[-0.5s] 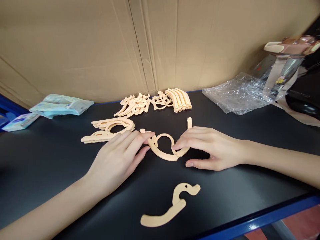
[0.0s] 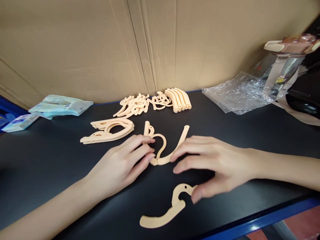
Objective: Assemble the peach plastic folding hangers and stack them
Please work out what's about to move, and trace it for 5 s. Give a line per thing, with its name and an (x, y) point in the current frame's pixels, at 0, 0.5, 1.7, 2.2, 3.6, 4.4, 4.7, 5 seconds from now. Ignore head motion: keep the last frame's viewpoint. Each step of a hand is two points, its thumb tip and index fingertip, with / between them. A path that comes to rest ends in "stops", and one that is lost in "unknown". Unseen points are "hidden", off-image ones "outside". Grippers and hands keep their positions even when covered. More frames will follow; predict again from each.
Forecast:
peach plastic folding hanger: (162, 151) (155, 157) (146, 141) (143, 143) (144, 144) stops
peach hanger end piece with clip: (173, 208) (197, 164) (191, 139) (191, 149) (186, 156) (188, 160) (190, 162) (191, 162)
left hand: (149, 155)/(154, 154) (143, 147)/(155, 150) (169, 160)/(175, 161) (170, 162)/(172, 164) (175, 161)/(171, 167) (172, 160)/(170, 166) (172, 160)/(170, 165) (173, 165)/(173, 165)
right hand: (189, 195)/(176, 173) (186, 158)/(185, 164) (187, 144)/(192, 145) (189, 153)/(194, 158) (190, 158)/(196, 163) (191, 166)/(197, 165) (190, 167)/(197, 165) (187, 165)/(196, 161)

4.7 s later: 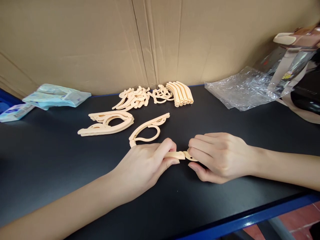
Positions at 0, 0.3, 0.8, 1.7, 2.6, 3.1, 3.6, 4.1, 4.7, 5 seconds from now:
peach plastic folding hanger: (145, 139) (144, 140) (145, 137) (164, 135) (164, 141) (172, 140) (175, 138) (171, 145) (173, 146) (175, 154)
peach hanger end piece with clip: (190, 157) (192, 157) (190, 146) (189, 157) (184, 134) (182, 124) (177, 122) hidden hidden hidden
left hand: (172, 155)/(170, 159) (173, 160)/(173, 159) (166, 158)/(177, 158) (165, 154)/(182, 158) (141, 144)/(160, 122) (149, 143)/(166, 130) (161, 143)/(168, 129) (177, 160)/(169, 127) (176, 163)/(174, 131) (178, 177)/(178, 134)
right hand: (190, 162)/(197, 160) (187, 159)/(197, 157) (183, 159)/(189, 140) (189, 186)/(182, 161) (194, 149)/(179, 152) (191, 128)/(182, 130) (188, 128)/(184, 127) (185, 166)/(171, 138) (185, 161)/(174, 133) (187, 168)/(176, 139)

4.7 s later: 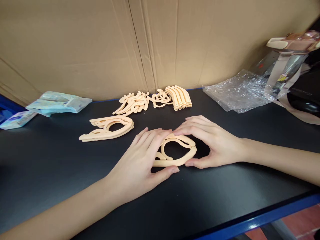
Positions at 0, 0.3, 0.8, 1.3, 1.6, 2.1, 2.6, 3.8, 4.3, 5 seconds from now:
peach plastic folding hanger: (173, 150) (175, 158) (121, 114) (109, 121) (110, 123) stops
left hand: (177, 167)/(174, 135) (178, 181)/(177, 138) (130, 127)/(129, 103) (112, 132)/(115, 114) (113, 132)/(117, 114) (113, 135)/(117, 115) (106, 137)/(112, 109) (103, 135)/(108, 117) (102, 136)/(109, 110) (105, 133)/(112, 108)
right hand: (185, 164)/(173, 137) (188, 172)/(176, 143) (185, 154)/(176, 132) stops

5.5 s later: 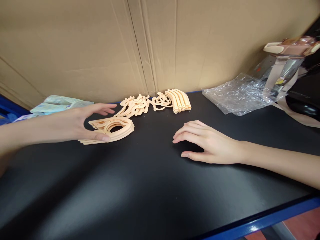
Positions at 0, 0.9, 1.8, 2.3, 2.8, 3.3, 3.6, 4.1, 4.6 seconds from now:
peach hanger end piece with clip: hidden hidden (144, 103) (165, 126) (161, 145) (160, 144) (160, 143) (161, 145) (164, 150)
peach hanger end piece with clip: hidden hidden hidden hidden hidden hidden (135, 102) (149, 93) (170, 136)
left hand: (116, 133)/(115, 107) (163, 157)/(167, 138) unknown
right hand: (182, 156)/(176, 145) (178, 143)/(172, 136) (144, 103)/(148, 102) (174, 118)/(177, 119) (166, 127)/(170, 126) (139, 100)/(137, 98) (136, 101)/(138, 101) (156, 86)/(159, 88) (179, 127)/(181, 128)

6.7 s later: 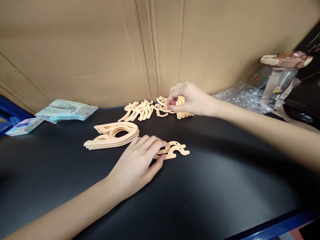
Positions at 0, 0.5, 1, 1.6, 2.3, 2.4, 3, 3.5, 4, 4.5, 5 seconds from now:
peach plastic hanger hook: (164, 105) (169, 142) (171, 152) stops
curved peach hanger arm: hidden hidden hidden hidden hidden hidden (187, 102) (189, 103) (191, 100) (184, 106) (175, 132)
left hand: (162, 154)/(168, 151) (153, 148)/(162, 149) (153, 153)/(167, 141) (158, 155)/(169, 143) (154, 150)/(165, 140) (154, 149)/(165, 141) (156, 149)/(165, 142) (158, 151)/(165, 142) (159, 151)/(166, 143) (159, 149)/(165, 140) (164, 150)/(164, 133)
right hand: (167, 104)/(165, 106) (184, 149)/(187, 150) (183, 159)/(186, 161) (184, 161)/(183, 161) (199, 106)/(196, 107) (199, 106)/(196, 106) (191, 115)/(188, 108) (192, 112)/(191, 109) (198, 104)/(199, 105) (200, 104)/(200, 103) (184, 135)/(184, 135)

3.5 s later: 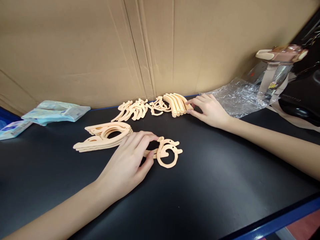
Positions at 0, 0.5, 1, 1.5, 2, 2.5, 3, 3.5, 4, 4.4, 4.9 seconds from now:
curved peach hanger arm: (183, 101) (186, 98) (178, 104) (169, 131) (169, 132) (168, 132) (168, 132) (169, 133) stops
curved peach hanger arm: hidden hidden hidden hidden (184, 101) (186, 100) (189, 101) (166, 104) (165, 123) (166, 129) (166, 130)
left hand: (152, 151)/(159, 142) (152, 151)/(159, 143) (152, 150)/(158, 140) (157, 150)/(158, 133) (158, 149)/(158, 135) (158, 150)/(158, 136) (158, 150)/(158, 137) stops
right hand: (187, 110)/(186, 107) (193, 102)/(195, 102) (194, 102)/(194, 101) (179, 134)/(178, 134) (191, 106)/(187, 108) (191, 108)/(194, 103) (197, 103)/(199, 98) (190, 117)/(186, 119) (185, 130)/(183, 133) (184, 132)/(184, 133) (182, 139)/(188, 135)

